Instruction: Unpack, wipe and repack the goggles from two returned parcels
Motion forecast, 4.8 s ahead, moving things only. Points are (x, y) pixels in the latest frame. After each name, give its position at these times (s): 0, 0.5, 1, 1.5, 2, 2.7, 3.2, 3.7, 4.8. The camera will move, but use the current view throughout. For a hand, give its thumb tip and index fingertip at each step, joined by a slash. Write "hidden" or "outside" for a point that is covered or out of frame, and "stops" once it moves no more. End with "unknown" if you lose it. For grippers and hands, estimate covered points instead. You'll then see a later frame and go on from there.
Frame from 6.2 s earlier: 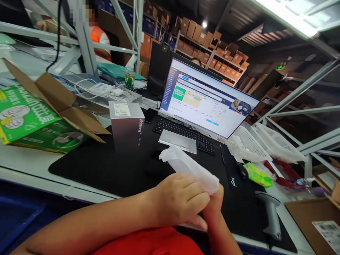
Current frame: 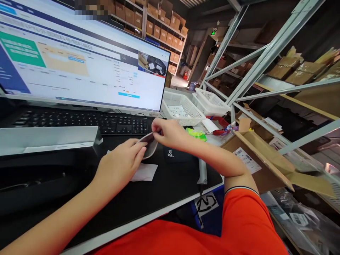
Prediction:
white translucent lens sleeve: (137, 171) (137, 171) (135, 173) (166, 175) (150, 180) (150, 189) (152, 188) (149, 187) hidden
grey pouch with blue drawstring: (149, 145) (136, 141) (130, 148) (133, 158) (130, 162) (138, 171) (135, 173) (135, 167) (140, 159)
left hand: (142, 148)/(146, 145) (122, 134)/(133, 130) (112, 154)/(126, 144) (127, 166)/(137, 153) (135, 184)/(150, 167) (119, 206)/(128, 185) (112, 208)/(115, 207) (107, 208)/(104, 215) (113, 183)/(129, 170)
right hand: (158, 133)/(155, 134) (161, 146)/(157, 141) (152, 176)/(144, 177) (178, 184)/(178, 186) (147, 179)/(149, 180) (159, 185)/(143, 176) (153, 186)/(162, 185) (176, 157)/(181, 169) (136, 182)/(139, 159)

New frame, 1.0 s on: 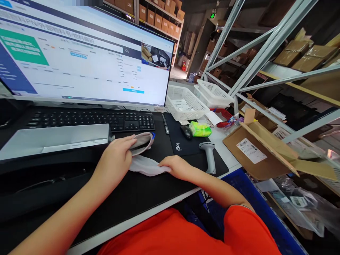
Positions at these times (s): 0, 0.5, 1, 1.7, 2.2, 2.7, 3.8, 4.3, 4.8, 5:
white translucent lens sleeve: (148, 166) (179, 167) (164, 172) (164, 180) (166, 179) (163, 178) hidden hidden hidden hidden
grey pouch with blue drawstring: (140, 143) (144, 151) (141, 156) (146, 167) (146, 166) (148, 160) (150, 152) (150, 146) outside (34, 212)
black zippered goggle case: (47, 187) (47, 187) (47, 187) (47, 187) (47, 187) (47, 187) (47, 187) (55, 191) (55, 200) (55, 203)
left hand: (126, 149)/(137, 140) (141, 160)/(149, 147) (151, 176)/(165, 160) (138, 196)/(143, 178) (132, 198)/(133, 197) (129, 198)/(125, 204) (132, 176)/(144, 163) (24, 224)/(38, 202) unknown
right hand: (164, 169)/(157, 169) (192, 174)/(191, 176) (161, 171)/(163, 172) (170, 176)/(155, 169) (165, 177)/(174, 176) (185, 150)/(190, 161) (150, 174)/(150, 153) (155, 152)/(154, 139) (38, 215)/(15, 200) (71, 193)/(63, 195)

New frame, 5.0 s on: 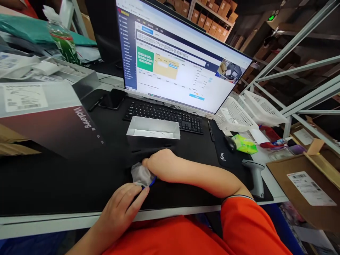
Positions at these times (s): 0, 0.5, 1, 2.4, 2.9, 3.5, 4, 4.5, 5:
grey pouch with blue drawstring: (142, 174) (151, 171) (156, 164) (156, 164) (156, 164) (156, 164) (142, 169) (150, 150) (140, 179)
black zippered goggle case: (146, 172) (151, 176) (149, 172) (145, 176) (149, 168) (149, 172) (148, 182) (150, 177) (151, 182)
left hand: (136, 196)/(148, 189) (136, 188)/(134, 184) (140, 180)/(136, 156) (135, 179)/(138, 158) (139, 173)/(140, 153) (136, 183)/(147, 173) (138, 203)/(149, 205) (134, 201)/(148, 200) (139, 193)/(134, 190)
right hand: (155, 168)/(149, 168) (167, 175)/(157, 165) (170, 187)/(165, 170) (171, 182)/(174, 181) (184, 164)/(184, 171) (187, 165)/(183, 165) (155, 172)/(147, 161) (159, 158)/(154, 150) (156, 176)/(152, 173)

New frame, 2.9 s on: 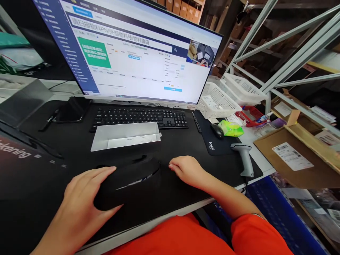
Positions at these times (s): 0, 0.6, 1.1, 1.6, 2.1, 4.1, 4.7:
grey pouch with blue drawstring: (129, 181) (129, 181) (117, 188) (122, 164) (116, 201) hidden hidden
black zippered goggle case: (129, 183) (131, 186) (131, 199) (132, 193) (134, 197) (126, 197) (100, 179)
left hand: (116, 192)/(113, 169) (118, 202)/(127, 190) (120, 227)/(134, 225) (116, 225)/(132, 219) (120, 215)/(114, 213) unknown
right hand: (171, 166)/(172, 173) (173, 167)/(168, 168) (137, 185)/(127, 175) (138, 170)/(131, 161) (140, 189)/(135, 186) (112, 195)/(123, 193) (97, 156)/(116, 163)

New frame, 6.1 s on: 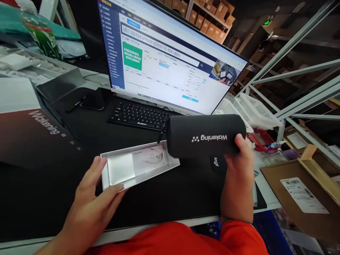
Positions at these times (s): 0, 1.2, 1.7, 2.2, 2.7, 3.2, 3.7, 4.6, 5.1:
black zippered goggle case: (205, 135) (192, 130) (201, 131) (197, 154) (194, 160) (169, 160) stops
white inner box tray: (139, 166) (138, 180) (138, 180) (138, 180) (138, 180) (138, 180) (138, 180) (133, 180) (124, 182)
white instruction card: (150, 159) hidden (145, 168) (144, 170) (144, 171) (144, 173) (138, 179) (135, 178) (126, 182)
left hand: (117, 187)/(122, 187) (134, 191)/(145, 181) (131, 180)/(148, 154) (126, 197)/(148, 178) (133, 194)/(149, 179) (129, 183)/(150, 160) (120, 188)/(153, 158) (119, 192)/(129, 178) (109, 191)/(128, 167)
right hand: (234, 133)/(230, 120) (225, 125)/(220, 121) (227, 128)/(224, 126) (214, 151)/(212, 150) (208, 155)/(208, 154) (202, 147)/(209, 135) (179, 145)/(178, 127) (19, 71)/(16, 73) (23, 75)/(27, 72)

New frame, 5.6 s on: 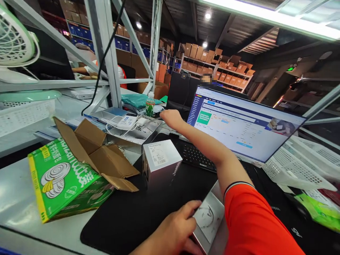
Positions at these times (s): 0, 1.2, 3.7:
black zippered goggle case: (292, 232) (288, 204) (333, 229)
white inner box tray: hidden (212, 228) (279, 215)
Wakening outer box sleeve: (161, 166) (161, 166) (179, 198)
right hand: (165, 116)/(163, 118) (290, 218)/(269, 187) outside

